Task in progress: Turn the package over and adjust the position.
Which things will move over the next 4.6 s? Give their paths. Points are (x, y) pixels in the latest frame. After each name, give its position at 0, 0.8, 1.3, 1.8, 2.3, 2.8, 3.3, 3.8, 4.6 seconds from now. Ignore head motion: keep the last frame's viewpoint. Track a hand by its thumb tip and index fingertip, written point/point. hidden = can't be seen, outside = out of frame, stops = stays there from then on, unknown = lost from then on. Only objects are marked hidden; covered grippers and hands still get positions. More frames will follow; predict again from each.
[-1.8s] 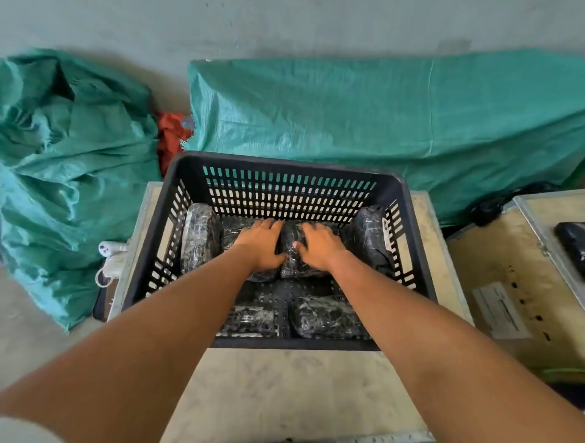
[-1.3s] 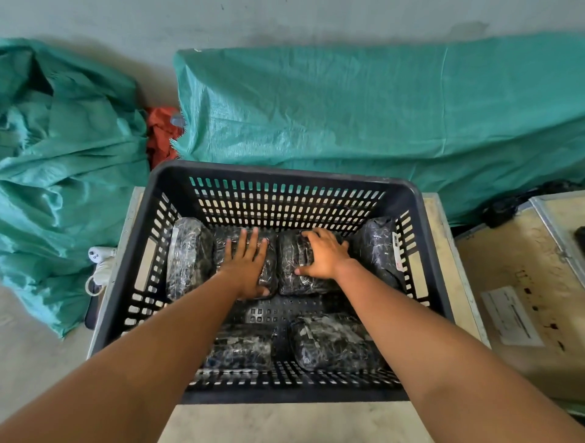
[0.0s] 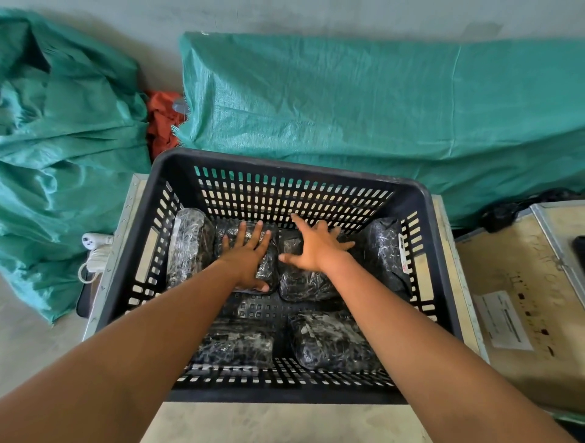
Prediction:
plastic-wrapped black package with white label: (307, 268) (329, 278) (324, 253) (308, 250) (321, 251) (325, 248) (328, 251) (329, 263) (321, 265)
left hand: (265, 291)/(266, 232) (262, 280)/(268, 224) (301, 256)/(287, 215) (288, 238)/(277, 214) (292, 212)/(296, 200) (294, 220)/(293, 206) (290, 204)/(291, 209) (304, 236)/(292, 224) (300, 292)/(294, 233)
right hand: (280, 259)/(294, 221) (314, 259)/(334, 228) (343, 230)/(344, 213) (331, 240)/(339, 224) (340, 246)/(342, 218) (346, 240)/(343, 217) (342, 250)/(348, 204) (325, 277)/(355, 213) (317, 291)/(338, 235)

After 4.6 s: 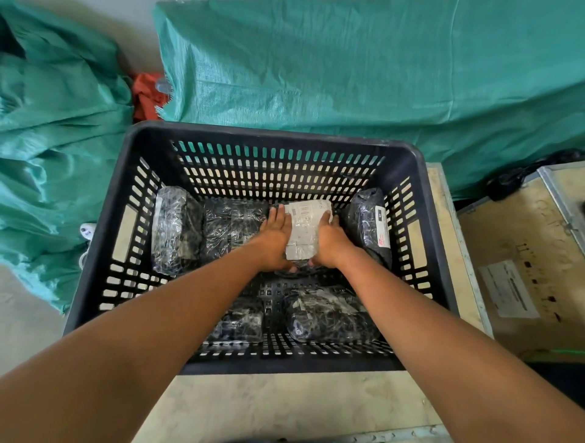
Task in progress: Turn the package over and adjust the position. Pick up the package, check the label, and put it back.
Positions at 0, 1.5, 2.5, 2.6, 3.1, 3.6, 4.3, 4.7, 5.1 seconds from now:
plastic-wrapped black package with white label: (304, 235) (337, 281) (337, 281) (337, 281) (337, 281) (337, 281) (337, 281) hidden hidden
matte black package with red-printed label: (369, 227) (373, 221) (328, 189) (331, 193) (338, 221) (318, 188) (343, 195) (337, 225) (329, 218)
left hand: (293, 268)/(284, 208) (344, 266)/(348, 193) (296, 183)/(299, 169) (291, 178)/(271, 136) (316, 183)/(307, 102) (293, 193)/(274, 142) (303, 224)/(285, 135) (294, 182)/(319, 145) (301, 128)/(299, 105)
right hand: (310, 266)/(330, 208) (372, 210)/(394, 176) (347, 207)/(377, 142) (344, 208)/(376, 141) (361, 223)/(354, 159) (382, 181)/(405, 144) (368, 214)/(391, 147) (390, 188)/(402, 130) (382, 213)/(384, 166)

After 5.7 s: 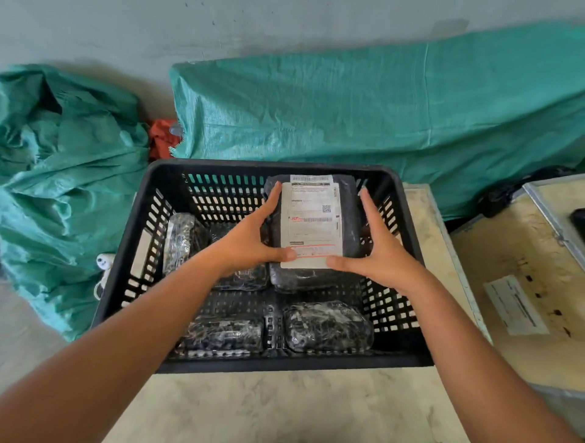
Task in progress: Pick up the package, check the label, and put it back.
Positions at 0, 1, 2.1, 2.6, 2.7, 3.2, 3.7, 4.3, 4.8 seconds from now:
matte black package with red-printed label: (313, 230) (304, 249) (308, 284) stops
plastic-wrapped package with barcode label: (327, 328) (327, 328) (331, 330) (325, 311) (323, 305) (347, 228) (336, 230) (321, 201) (318, 229)
left hand: (295, 260)/(280, 187) (296, 281)/(282, 214) (303, 339)/(328, 314) (299, 312)/(322, 286) (300, 304)/(316, 274) (293, 189)/(287, 141) (297, 223)/(271, 165) (296, 221)/(263, 177) (301, 274)/(268, 187)
right hand: (327, 264)/(356, 194) (313, 278)/(324, 222) (352, 343)/(330, 315) (349, 317)/(335, 285) (348, 301)/(336, 273) (381, 254)/(431, 174) (379, 243)/(393, 185) (386, 192)/(415, 148) (345, 242)/(373, 180)

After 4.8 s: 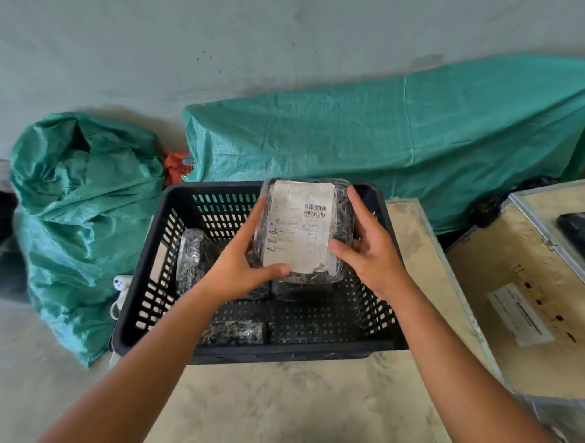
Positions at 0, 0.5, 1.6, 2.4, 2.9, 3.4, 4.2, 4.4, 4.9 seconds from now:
plastic-wrapped package with barcode label: (303, 230) (302, 240) (301, 246) (269, 252) stops
black package with creased white label: (249, 283) (249, 283) (249, 283) (242, 267) (233, 248) (225, 235) (216, 205) (214, 206) (201, 228)
left hand: (291, 268)/(262, 198) (298, 271)/(282, 217) (278, 254)/(262, 214) (184, 261)/(155, 212) (183, 259)/(155, 212) (185, 260)/(154, 212) (192, 214)/(161, 171) (181, 195)/(164, 163) (195, 181)/(212, 158)
right hand: (328, 242)/(347, 189) (320, 246)/(319, 210) (317, 258)/(326, 223) (240, 306)/(226, 265) (236, 272)/(210, 245) (233, 243)/(218, 213) (247, 192)/(253, 154) (254, 202)/(269, 173) (233, 215)/(244, 192)

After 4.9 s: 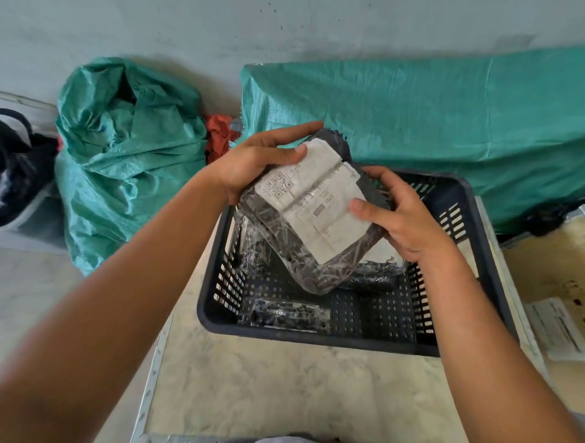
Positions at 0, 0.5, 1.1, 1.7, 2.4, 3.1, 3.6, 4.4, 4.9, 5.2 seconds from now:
black package with creased white label: (313, 210) (336, 211) (314, 193) (301, 228) (303, 236) (300, 243) (300, 242) (298, 259) stops
plastic-wrapped package with large white label: (253, 248) (253, 248) (253, 248) (253, 248) (253, 248) (253, 248) (253, 248) (256, 239) (254, 241) (265, 237)
left hand: (303, 155)/(319, 130) (302, 199)/(296, 166) (290, 196)/(291, 169) (290, 230)/(287, 189) (289, 269)/(283, 224) (282, 271)/(285, 233) (285, 270)/(287, 229) (236, 224)/(228, 175) (238, 225)/(230, 176) (233, 229)/(229, 176)
right hand: (352, 200)/(353, 174) (363, 198)/(363, 154) (335, 225)/(339, 174) (290, 268)/(317, 209) (295, 270)/(323, 224) (308, 283)/(323, 241) (308, 275)/(320, 234) (252, 245)/(256, 226) (242, 255)/(256, 218) (265, 237)/(275, 205)

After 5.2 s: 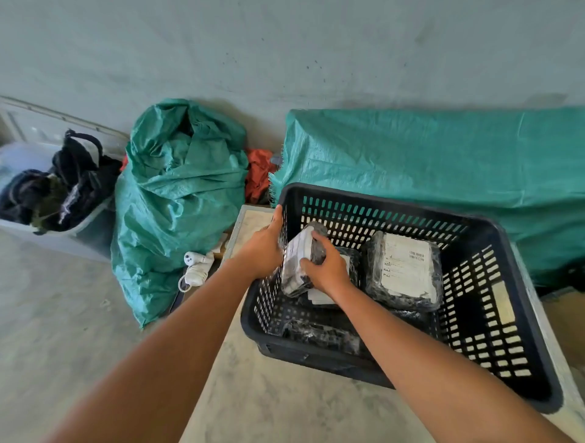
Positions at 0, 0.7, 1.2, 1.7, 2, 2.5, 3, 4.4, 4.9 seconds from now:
plastic-wrapped package with large white label: (303, 259) (360, 233) (362, 215) (360, 228) (343, 240) (331, 264) (334, 264) stops
shiny plastic-wrapped black package: (320, 336) (320, 336) (320, 336) (320, 336) (320, 336) (320, 336) (320, 336) (318, 327) (328, 307)
left hand: (275, 249)/(277, 202) (314, 224)/(303, 187) (338, 221)/(323, 190) (339, 211)/(342, 180) (330, 265)/(322, 209) (322, 286)/(315, 235) (321, 285)/(317, 233) (277, 281)/(271, 240) (290, 279)/(285, 248)
right hand: (301, 260)/(312, 232) (391, 228)/(397, 191) (378, 243)/(413, 213) (374, 244)/(392, 199) (350, 254)/(364, 211) (335, 276)/(345, 235) (337, 276)/(358, 243) (334, 334)/(311, 315) (344, 304)/(331, 282)

